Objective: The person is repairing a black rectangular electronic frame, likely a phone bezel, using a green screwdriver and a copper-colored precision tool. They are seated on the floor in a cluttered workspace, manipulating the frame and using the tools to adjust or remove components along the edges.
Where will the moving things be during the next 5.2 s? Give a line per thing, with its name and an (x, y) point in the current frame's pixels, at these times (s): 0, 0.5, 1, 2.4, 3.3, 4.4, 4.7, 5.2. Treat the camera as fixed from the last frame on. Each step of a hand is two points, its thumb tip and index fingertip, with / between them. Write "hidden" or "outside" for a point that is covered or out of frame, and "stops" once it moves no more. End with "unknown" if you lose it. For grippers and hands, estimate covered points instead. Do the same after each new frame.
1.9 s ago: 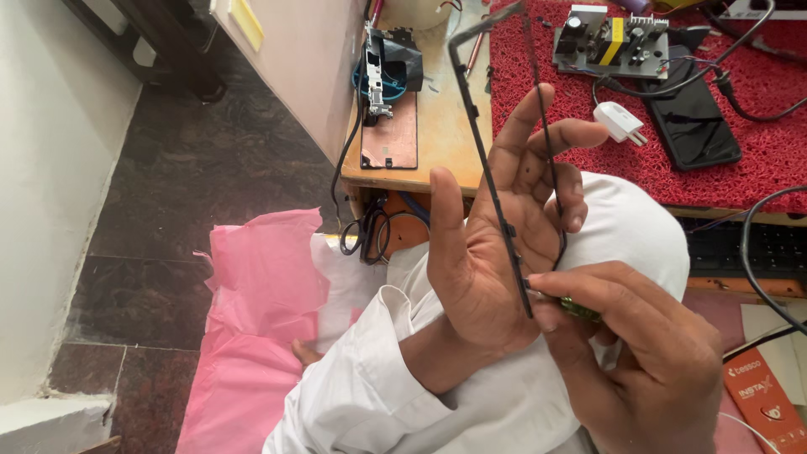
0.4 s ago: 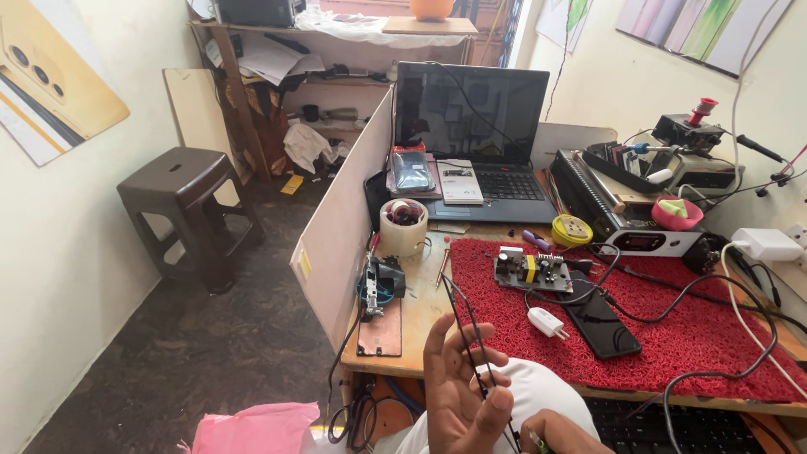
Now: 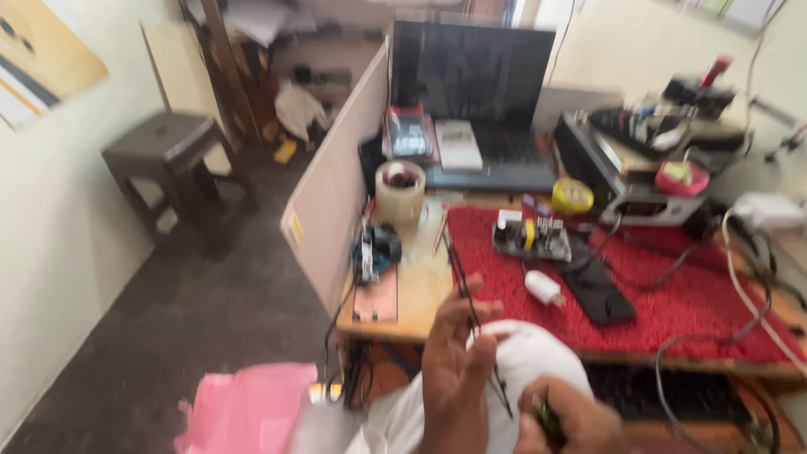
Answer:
black rectangular phone bezel: (479, 325) (479, 315) (488, 309) (492, 314) (505, 318) (499, 304) (489, 309) (472, 304)
green-handled precision tool: (549, 420) (551, 428) (557, 422) (544, 421) (548, 422) (570, 418) (577, 421) (563, 410)
left hand: (488, 338)/(484, 307) (490, 337)/(493, 309) (520, 356)/(510, 332) (523, 370)/(521, 353) (527, 374)/(525, 356) (541, 388)/(536, 356) (542, 387)/(536, 355) (523, 373)/(520, 341)
right hand: (527, 411)/(527, 408) (512, 427)/(523, 398) (524, 420)/(535, 413) (519, 398)/(520, 393) (516, 395)/(527, 382) (549, 400)/(547, 400) (552, 401)/(553, 403) (562, 415)/(563, 395)

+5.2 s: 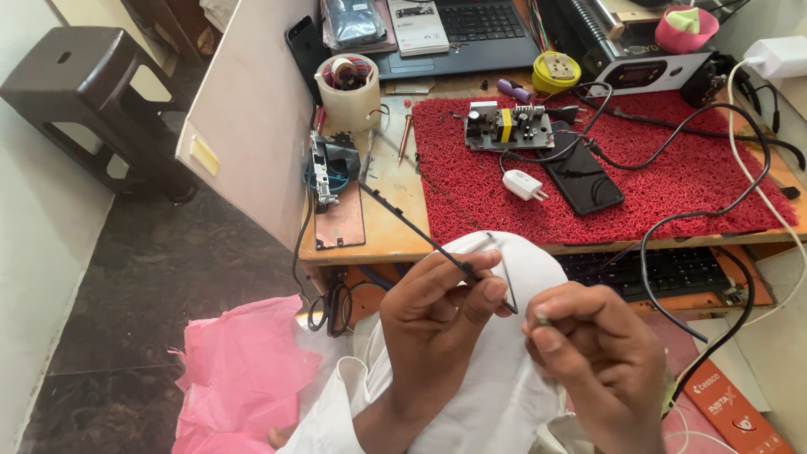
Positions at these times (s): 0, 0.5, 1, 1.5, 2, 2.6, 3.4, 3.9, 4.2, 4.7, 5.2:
black rectangular phone bezel: (435, 221) (424, 249) (415, 270) (420, 316) (439, 340) (437, 308) (463, 272) (461, 281) (448, 270) (454, 282) (452, 278)
green-handled precision tool: (545, 323) (545, 308) (564, 328) (575, 313) (581, 317) (578, 358) (574, 414) (573, 390) (587, 380) (578, 369) hidden
left hand: (498, 290)/(494, 256) (502, 301)/(494, 278) (505, 308)/(497, 286) (524, 327)/(519, 308) (530, 340)/(530, 320) (537, 344)/(533, 323) (527, 331)/(516, 314) (524, 329)/(516, 304) (520, 323)/(512, 302) (519, 324)/(509, 303) (524, 326)/(516, 304)
right hand: (543, 328)/(545, 307) (541, 315)/(552, 297) (543, 315)/(559, 299) (543, 299)/(567, 296) (549, 301)/(568, 303) (575, 311)/(552, 341) (594, 326)/(600, 383) (595, 321)/(563, 356) (617, 332)/(583, 336) (600, 335)/(585, 316) (597, 339)/(583, 336)

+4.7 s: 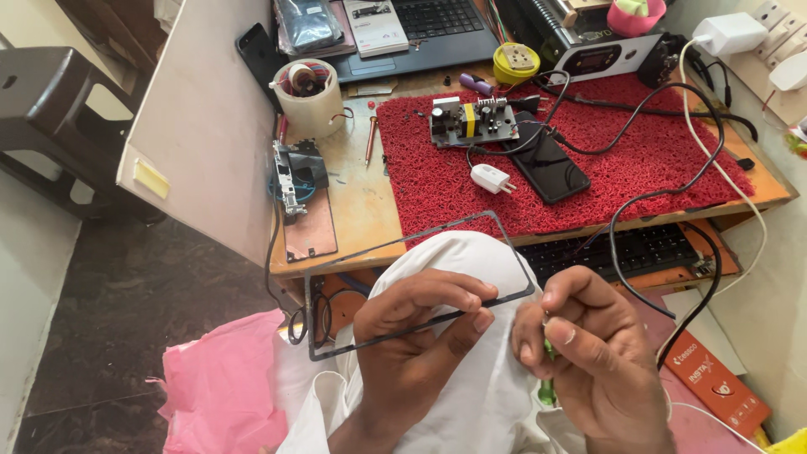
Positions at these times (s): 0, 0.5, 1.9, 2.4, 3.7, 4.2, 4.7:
black rectangular phone bezel: (419, 285) (416, 281) (442, 308) (379, 295) (376, 282) (363, 347) (363, 337)
green-handled precision tool: (549, 359) hidden (556, 367) (517, 356) (530, 368) (505, 362) (548, 285)
left hand: (486, 321)/(473, 301) (491, 323)/(480, 301) (471, 446)/(422, 215) (483, 381)/(449, 216) (282, 284)/(460, 242) (455, 307)/(451, 287) (435, 290)/(428, 272)
right hand: (566, 324)/(552, 306) (565, 328)/(553, 326) (578, 297)/(559, 318) (578, 320)/(531, 300) (539, 281)/(490, 272) (516, 302)/(497, 291) (550, 297)/(581, 247)

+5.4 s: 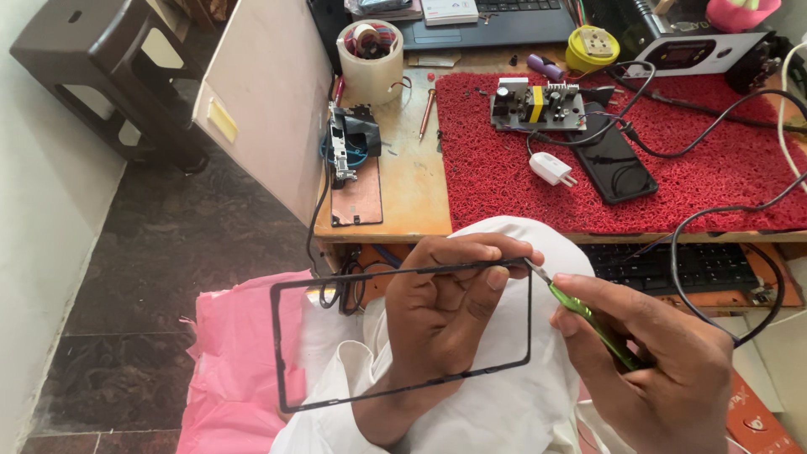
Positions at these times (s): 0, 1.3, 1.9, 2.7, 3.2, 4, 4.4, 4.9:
black rectangular phone bezel: (403, 332) (394, 287) (389, 288) (395, 302) (387, 304) (391, 322) (390, 307) (397, 328)
green-handled precision tool: (590, 318) (599, 340) (586, 337) (588, 337) (578, 330) (584, 336) (572, 306) (585, 317)
left hand: (501, 276)/(491, 253) (498, 278)/(505, 270) (492, 275)/(500, 263) (503, 279)/(512, 265) (496, 278)/(501, 262) (497, 287)/(500, 276) (498, 286)/(502, 271) (513, 303)/(515, 278)
right hand: (562, 321)/(574, 277) (562, 325)/(562, 297) (556, 336)/(563, 297) (554, 325)/(557, 294) (555, 330)/(561, 296) (547, 326)/(548, 292) (572, 326)/(578, 283) (564, 320)/(576, 296)

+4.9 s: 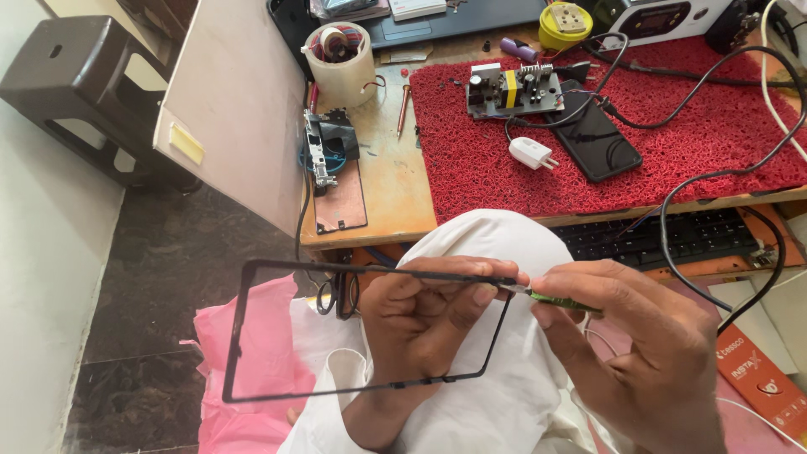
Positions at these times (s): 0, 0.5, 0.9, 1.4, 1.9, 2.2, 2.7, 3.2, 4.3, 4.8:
black rectangular phone bezel: (371, 329) (374, 341) (378, 353) (377, 341) (382, 300) (382, 283) (408, 257) (413, 266) (410, 267) (405, 264)
green-handled precision tool: (557, 300) (539, 300) hidden hidden hidden (574, 286) (565, 298) (539, 310) stops
left hand: (485, 293)/(483, 268) (492, 302)/(491, 277) (506, 311)/(499, 283) (501, 306)/(499, 282) (499, 306)/(501, 283) (481, 290)/(499, 281) (481, 288)/(497, 292) (485, 289)/(501, 293) (478, 283)/(494, 288) (473, 283)/(492, 290)
right hand: (538, 306)/(547, 281) (542, 310)/(528, 270) (533, 311)/(526, 278) (534, 307)/(529, 284) (536, 311)/(528, 285) (537, 317)/(524, 288) (522, 318)/(523, 298) (530, 314)/(528, 294) (532, 306)/(533, 279) (528, 307)/(537, 281)

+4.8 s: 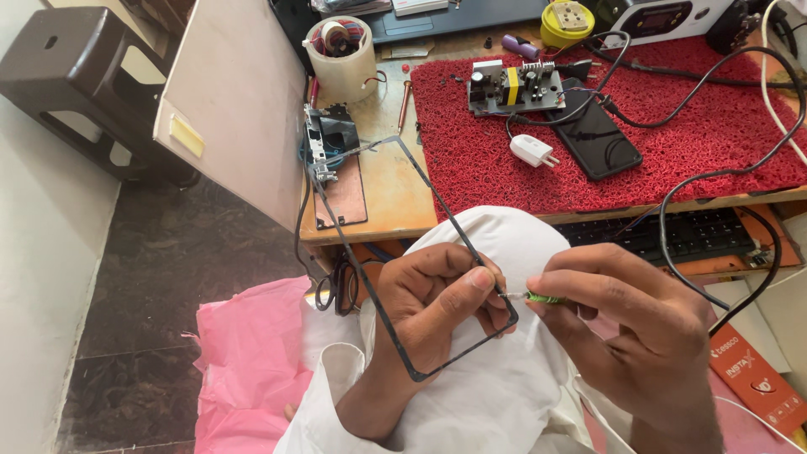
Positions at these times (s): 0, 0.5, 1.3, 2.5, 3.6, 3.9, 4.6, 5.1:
green-handled precision tool: (543, 298) (545, 294) (543, 288) (535, 285) hidden hidden (577, 271) (592, 318)
left hand: (476, 276)/(495, 284) (473, 275)/(493, 280) (479, 279)/(495, 282) (485, 279)/(502, 283) (490, 285)/(506, 287) (494, 288)/(508, 291) (492, 286)/(506, 290) (503, 287)/(517, 284)
right hand: (531, 300)/(541, 275) (534, 298)/(543, 269) (537, 296)/(544, 264) (537, 295)/(534, 265) (591, 295)/(568, 278) (585, 299)/(569, 288) (598, 279)/(584, 263) (554, 315)/(552, 280)

